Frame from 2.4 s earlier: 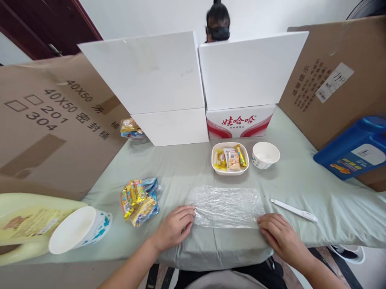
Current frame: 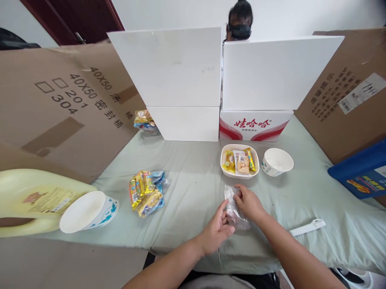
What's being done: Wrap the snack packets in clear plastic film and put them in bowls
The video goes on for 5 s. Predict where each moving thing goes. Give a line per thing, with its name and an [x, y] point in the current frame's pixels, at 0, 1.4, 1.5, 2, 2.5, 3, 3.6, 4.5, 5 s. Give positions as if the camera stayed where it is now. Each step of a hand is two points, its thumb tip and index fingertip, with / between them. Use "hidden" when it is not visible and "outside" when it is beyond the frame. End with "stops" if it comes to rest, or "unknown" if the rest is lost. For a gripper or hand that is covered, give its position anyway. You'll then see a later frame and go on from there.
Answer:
clear plastic film: [235, 207] [240, 210] [239, 211] [240, 220] [241, 226] [237, 212] [245, 213] hidden hidden
left hand: [235, 230]/[230, 201] [237, 211]/[242, 202] [239, 213]/[243, 202] [240, 220]/[247, 208] [240, 220]/[247, 207] [230, 206]/[239, 193] [238, 220]/[239, 214] [233, 210]/[234, 209] [219, 210]/[220, 198]
right hand: [236, 196]/[234, 187] [240, 243]/[237, 220] [235, 253]/[234, 225] [248, 251]/[239, 235] [249, 250]/[242, 251] [242, 204]/[240, 205] [253, 202]/[250, 197] unknown

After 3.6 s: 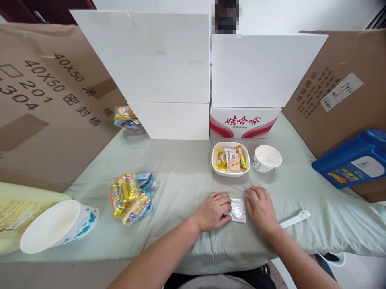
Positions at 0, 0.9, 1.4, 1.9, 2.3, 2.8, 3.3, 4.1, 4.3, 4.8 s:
clear plastic film: [123, 192] [123, 192] [123, 192] [122, 178] [228, 203] [222, 202] [221, 202] [218, 215] [224, 221] [219, 210]
bunch of yellow snack bars: [123, 191] [123, 191] [123, 191] [114, 177] [222, 199] [223, 203] [221, 204] [221, 204] [222, 208] [209, 204]
white pen-like cutter: [295, 219] [295, 219] [291, 223] [289, 226] [284, 225] [286, 214] [288, 204] stops
left hand: [231, 218]/[232, 212] [226, 209]/[227, 207] [212, 210]/[212, 198] [114, 188]/[112, 178] [211, 195]/[211, 190] [219, 213]/[216, 195] [180, 197]/[178, 193] [191, 242]/[196, 241] [212, 227]/[219, 223] [203, 215]/[211, 189]

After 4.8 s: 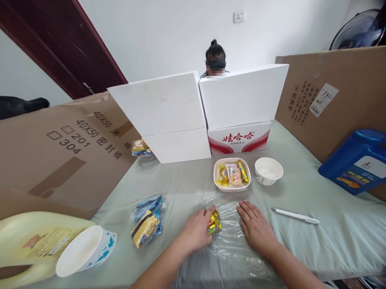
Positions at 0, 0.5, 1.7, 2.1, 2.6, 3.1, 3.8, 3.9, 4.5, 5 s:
clear plastic film: [226, 229] [225, 221] [223, 245] [224, 235] [225, 239] [235, 243] [228, 239] [226, 231] [225, 231] [233, 229]
bunch of yellow snack bars: [213, 222] [221, 176] stops
left hand: [209, 235]/[215, 207] [227, 161]/[216, 157] [213, 205]/[222, 200] [212, 177]/[220, 179] [210, 204]/[219, 199] [188, 273]/[201, 262] [187, 238]/[189, 243] [188, 227]/[190, 230] [191, 216]/[190, 212] [217, 233]/[220, 226]
right hand: [243, 221]/[237, 208] [242, 220]/[236, 207] [251, 237]/[248, 225] [252, 238]/[247, 226] [252, 237]/[248, 226] [284, 269]/[273, 247] [278, 257]/[271, 254] [268, 238]/[264, 235] [257, 221]/[257, 211] [253, 221]/[252, 212]

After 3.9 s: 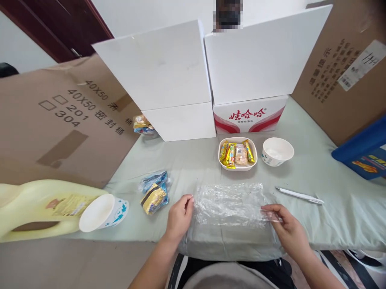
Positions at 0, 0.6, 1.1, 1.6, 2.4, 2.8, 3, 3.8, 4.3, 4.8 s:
clear plastic film: [229, 205] [228, 205] [236, 204] [236, 204] [235, 205] [235, 199] [234, 195] [237, 193] [247, 222] [240, 206]
left hand: [192, 199]/[194, 202] [195, 190]/[195, 187] [220, 206]/[222, 200] [226, 213]/[230, 194] [198, 225]/[204, 222] [198, 197]/[202, 197] [202, 188]/[205, 188] [220, 205]/[217, 186] [244, 235]/[248, 224] [238, 253]/[237, 206]
right hand: [270, 213]/[265, 210] [260, 198]/[260, 189] [256, 198]/[256, 190] [244, 203]/[242, 185] [270, 226]/[264, 223] [269, 202]/[265, 201] [265, 192]/[264, 191] [252, 210]/[256, 186] [286, 261]/[277, 258] [245, 191]/[242, 184]

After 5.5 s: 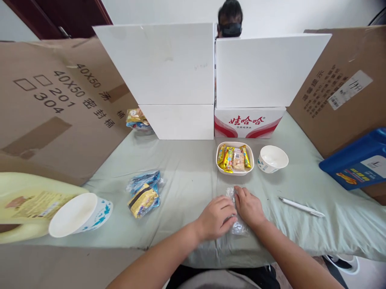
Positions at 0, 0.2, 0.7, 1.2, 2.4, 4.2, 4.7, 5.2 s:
clear plastic film: [236, 213] [236, 214] [239, 215] [236, 224] [232, 210] hidden hidden hidden
yellow snack packet: [143, 201] [143, 201] [143, 201] [143, 201] [143, 201] [183, 203] [228, 206] [230, 208]
clear plastic film: [143, 202] [143, 202] [143, 202] [143, 202] [143, 202] [188, 204] [229, 206] [231, 207]
white pen-like cutter: [302, 207] [302, 207] [302, 207] [302, 207] [302, 207] hidden [272, 201] [259, 203]
left hand: [235, 218]/[236, 217] [234, 208]/[233, 208] [232, 210]/[240, 205] [233, 215]/[240, 206] [228, 213]/[233, 197] [181, 208]/[179, 195] [221, 189]/[224, 190] [223, 200]/[229, 198]
right hand: [237, 195]/[234, 188] [238, 197]/[236, 188] [244, 255]/[234, 237] [243, 239]/[234, 238] [237, 218]/[232, 217] unknown

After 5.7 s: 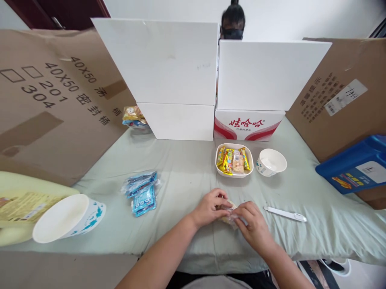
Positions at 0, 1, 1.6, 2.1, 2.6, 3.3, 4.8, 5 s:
yellow snack packet: [229, 214] [239, 199] [239, 200] [238, 200] [249, 174] [234, 149] stops
clear plastic film: [230, 215] [237, 199] [239, 207] [238, 220] [240, 213] [241, 213] [223, 216] [225, 215]
left hand: [232, 212]/[232, 208] [209, 189]/[209, 185] [224, 205]/[224, 200] [230, 213]/[228, 202] [226, 219]/[227, 206] [224, 213]/[226, 207] [196, 205]/[196, 204] [206, 211]/[210, 209]
right hand: [237, 216]/[233, 211] [283, 213]/[277, 212] [253, 205]/[249, 202] [243, 212]/[238, 197] [249, 183]/[246, 167] [234, 151]/[234, 143] [251, 212]/[246, 207] [248, 208]/[243, 205]

